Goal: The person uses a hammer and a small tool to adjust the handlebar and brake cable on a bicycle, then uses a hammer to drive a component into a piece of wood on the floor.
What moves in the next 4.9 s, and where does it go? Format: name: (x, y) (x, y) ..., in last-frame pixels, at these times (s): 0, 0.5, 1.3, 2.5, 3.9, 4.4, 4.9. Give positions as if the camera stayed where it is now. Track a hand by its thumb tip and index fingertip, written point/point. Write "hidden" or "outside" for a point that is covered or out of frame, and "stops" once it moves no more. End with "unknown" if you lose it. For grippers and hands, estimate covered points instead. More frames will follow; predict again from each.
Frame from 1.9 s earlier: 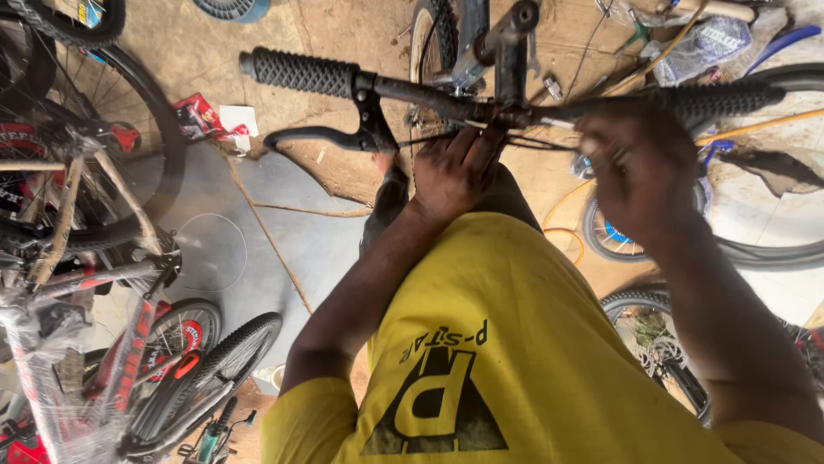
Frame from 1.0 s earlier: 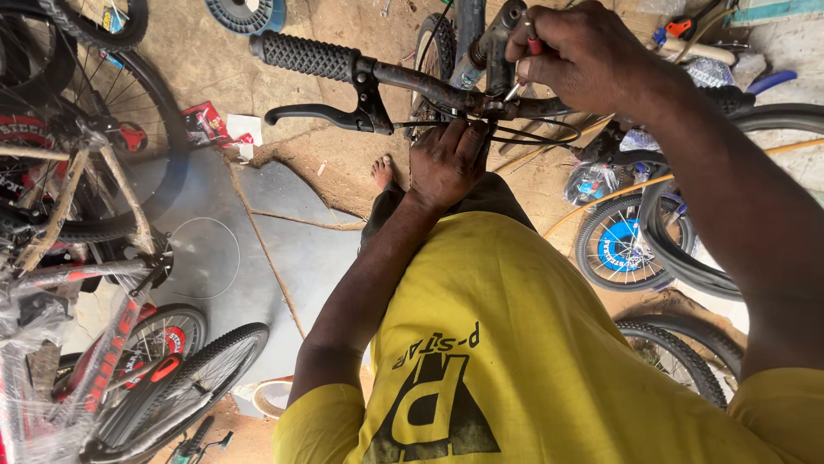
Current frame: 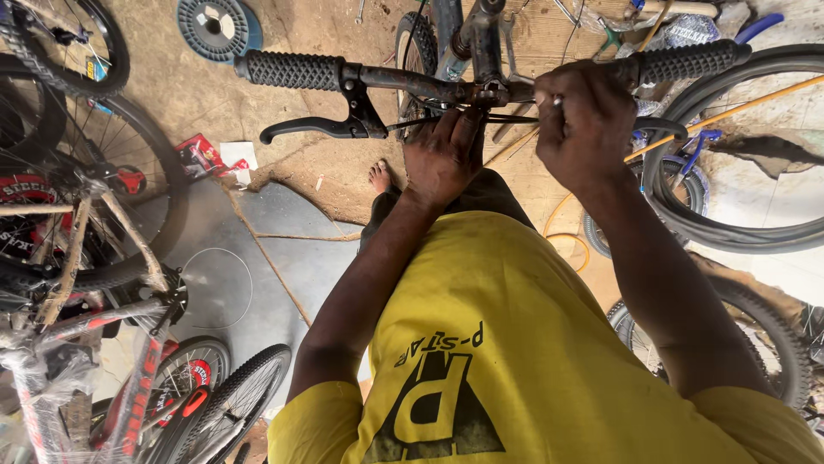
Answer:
old blue bicycle with black handlebar: (466, 80) (476, 87) (465, 114) (468, 90) (462, 74) (462, 79) (456, 93)
small T-handle socket wrench with red sleeve: (554, 101) (537, 76) hidden (580, 83) (503, 71) (499, 79) (511, 70)
left hand: (478, 119)/(480, 93) (480, 133)/(483, 110) (485, 139)/(484, 119) (478, 126)/(468, 96) (488, 123)/(465, 98) (475, 108)/(462, 91) (435, 153)/(424, 143)
right hand: (554, 84)/(551, 84) (526, 78)/(529, 80) (480, 105)/(502, 96) (550, 75)/(549, 73) (490, 104)/(482, 84) (500, 86)/(483, 72) (493, 98)/(493, 80)

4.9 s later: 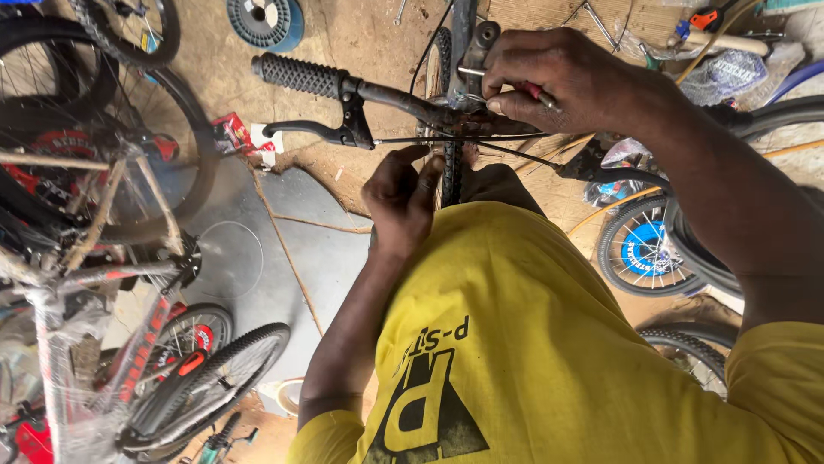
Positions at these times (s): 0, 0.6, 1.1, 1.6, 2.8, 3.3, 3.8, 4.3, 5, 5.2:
small T-handle socket wrench with red sleeve: (518, 88) (497, 208) (524, 209) hidden (390, 212) (450, 159) (488, 125) (515, 101) hidden hidden
hammer with wooden handle: hidden hidden hidden hidden (495, 70) (495, 70) (495, 70) (548, 60) (424, 202) (426, 202)
small silver washer: hidden (474, 185) (495, 196) hidden hidden hidden hidden (382, 226) stops
left hand: (440, 160)/(431, 150) (465, 199)/(469, 187) (481, 200)/(479, 202) (464, 194)/(463, 195) (377, 244)/(380, 248) (360, 269)/(368, 267) (403, 265)/(408, 267) (385, 245)/(390, 250) (433, 251)/(437, 255) (423, 253)/(428, 256)
right hand: (499, 112)/(499, 96) (471, 204)/(476, 191) (502, 201)/(501, 196) (508, 214)/(503, 203) (378, 232)/(381, 232) (411, 217)/(403, 220) (452, 147)/(452, 146) (485, 171)/(487, 165) (398, 227)/(402, 223) (398, 226)/(397, 219)

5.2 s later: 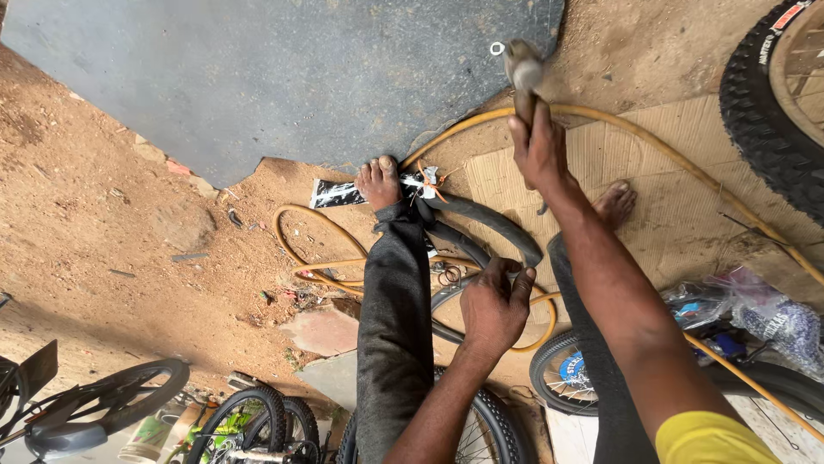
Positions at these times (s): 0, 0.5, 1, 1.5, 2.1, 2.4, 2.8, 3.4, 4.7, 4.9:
hammer with wooden handle: (528, 110) (541, 77) (551, 62) (556, 72) (529, 44) (525, 117) (538, 355) hidden hidden hidden
small silver washer: (497, 49) (497, 49) (501, 69) hidden hidden hidden hidden hidden hidden hidden
left hand: (530, 272)/(515, 273) (510, 259)/(500, 265) (511, 262)/(502, 268) (496, 258)/(493, 266) (503, 265)/(498, 271) (447, 238)/(445, 256) outside unknown
right hand: (514, 117)/(526, 104) (544, 66)/(537, 90) (503, 94)/(516, 67) (548, 79)/(549, 77) (528, 20)/(532, 40) (535, 116)/(556, 118) outside unknown

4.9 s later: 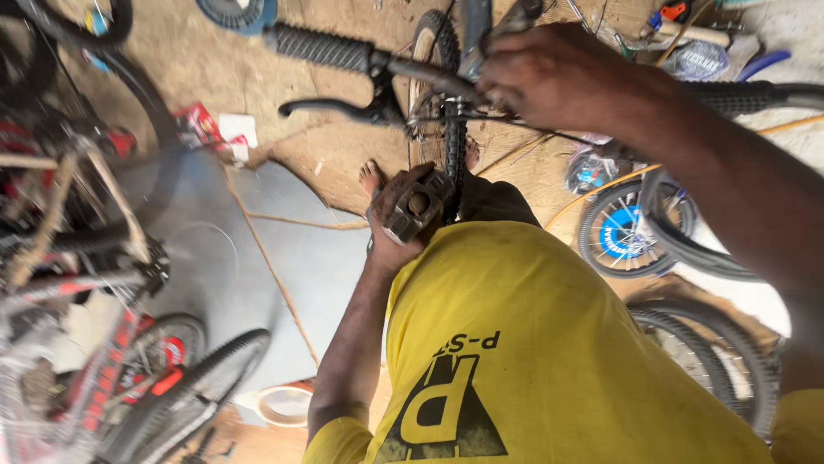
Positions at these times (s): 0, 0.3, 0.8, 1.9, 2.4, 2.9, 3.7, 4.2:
old blue bicycle with black handlebar: (470, 75) (470, 66) (476, 45) (453, 46) (478, 10) (457, 12) (464, 7) (457, 16)
hammer with wooden handle: (417, 206) (379, 189) (384, 195) (558, 59) outside outside outside outside
left hand: (444, 208)/(434, 174) (406, 192)/(386, 147) (406, 194)/(383, 153) (534, 143)/(482, 68) (523, 40)/(510, 18) outside outside (439, 17)/outside
right hand: (502, 92)/(487, 90) (554, 72)/(522, 65) (578, 39)/(542, 31) (561, 149)/(537, 97) outside outside outside outside

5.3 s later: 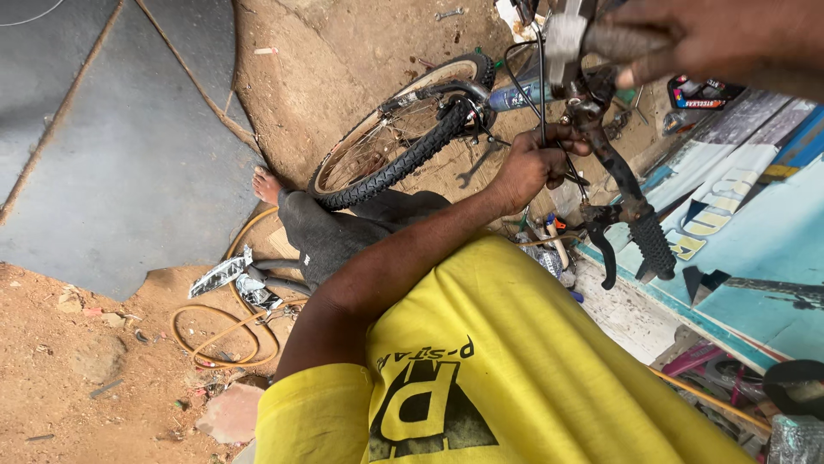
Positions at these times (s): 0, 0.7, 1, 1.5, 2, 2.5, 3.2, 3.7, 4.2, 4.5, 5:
old blue bicycle with black handlebar: (520, 97) (519, 93) (517, 95) (511, 97) (502, 110) (540, 147) (522, 175) (527, 171) (524, 170) (519, 161) (524, 175)
hammer with wooden handle: (605, 41) (598, 82) (603, 84) (611, 68) (645, 158) (527, 285) (503, 280) (493, 217) (476, 307) (508, 208) (457, 252)
left hand: (560, 165)/(578, 140) (558, 164)/(577, 137) (558, 166)/(578, 137) (545, 169)/(562, 148) (531, 177)/(532, 161) (535, 150)/(584, 135) (571, 179)/(553, 162) (578, 180)/(558, 167) (580, 180)/(561, 165) (576, 178)/(560, 164) (568, 219)/(583, 193)
right hand: (605, 84)/(600, 24) (634, 118)/(636, 60) (646, 119)/(642, 70) (619, 110)/(585, 80) (606, 201)/(622, 170) (504, 309)/(528, 282) (495, 252)/(511, 257) (464, 232)/(478, 238) (475, 261)/(497, 266) (475, 216)/(496, 227) (437, 262)/(471, 255)

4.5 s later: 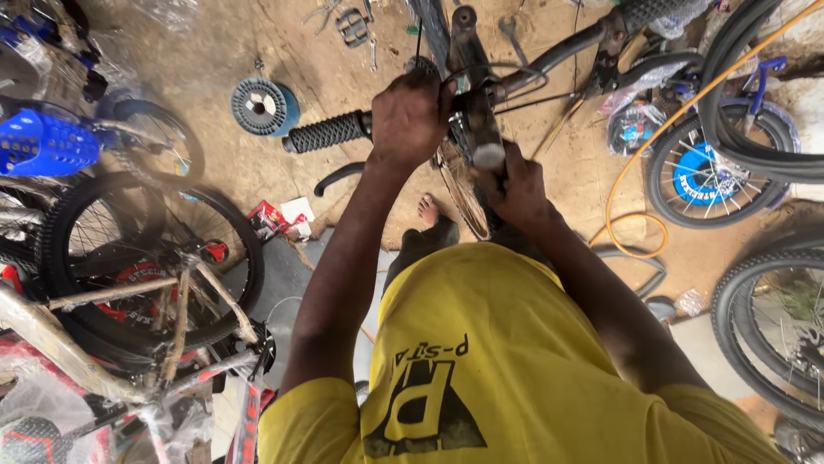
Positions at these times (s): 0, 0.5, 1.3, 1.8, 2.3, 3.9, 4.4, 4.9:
old blue bicycle with black handlebar: (456, 93) (456, 104) outside stops
hammer with wooden handle: (485, 135) (514, 200) (612, 189) (623, 204) (655, 182) (641, 115) (646, 106) (651, 102)
left hand: (451, 84)/(434, 98) (476, 125)/(451, 104) (471, 228)/(477, 226) (462, 233)/(471, 231) (567, 162)/(567, 171) outside unknown
right hand: (480, 174)/(501, 154) (514, 225)/(525, 185) (595, 175)/(596, 187) (610, 186)/(611, 198) (650, 169)/(643, 182) (634, 105)/(628, 112) (638, 96)/(632, 102) (644, 93)/(636, 98)

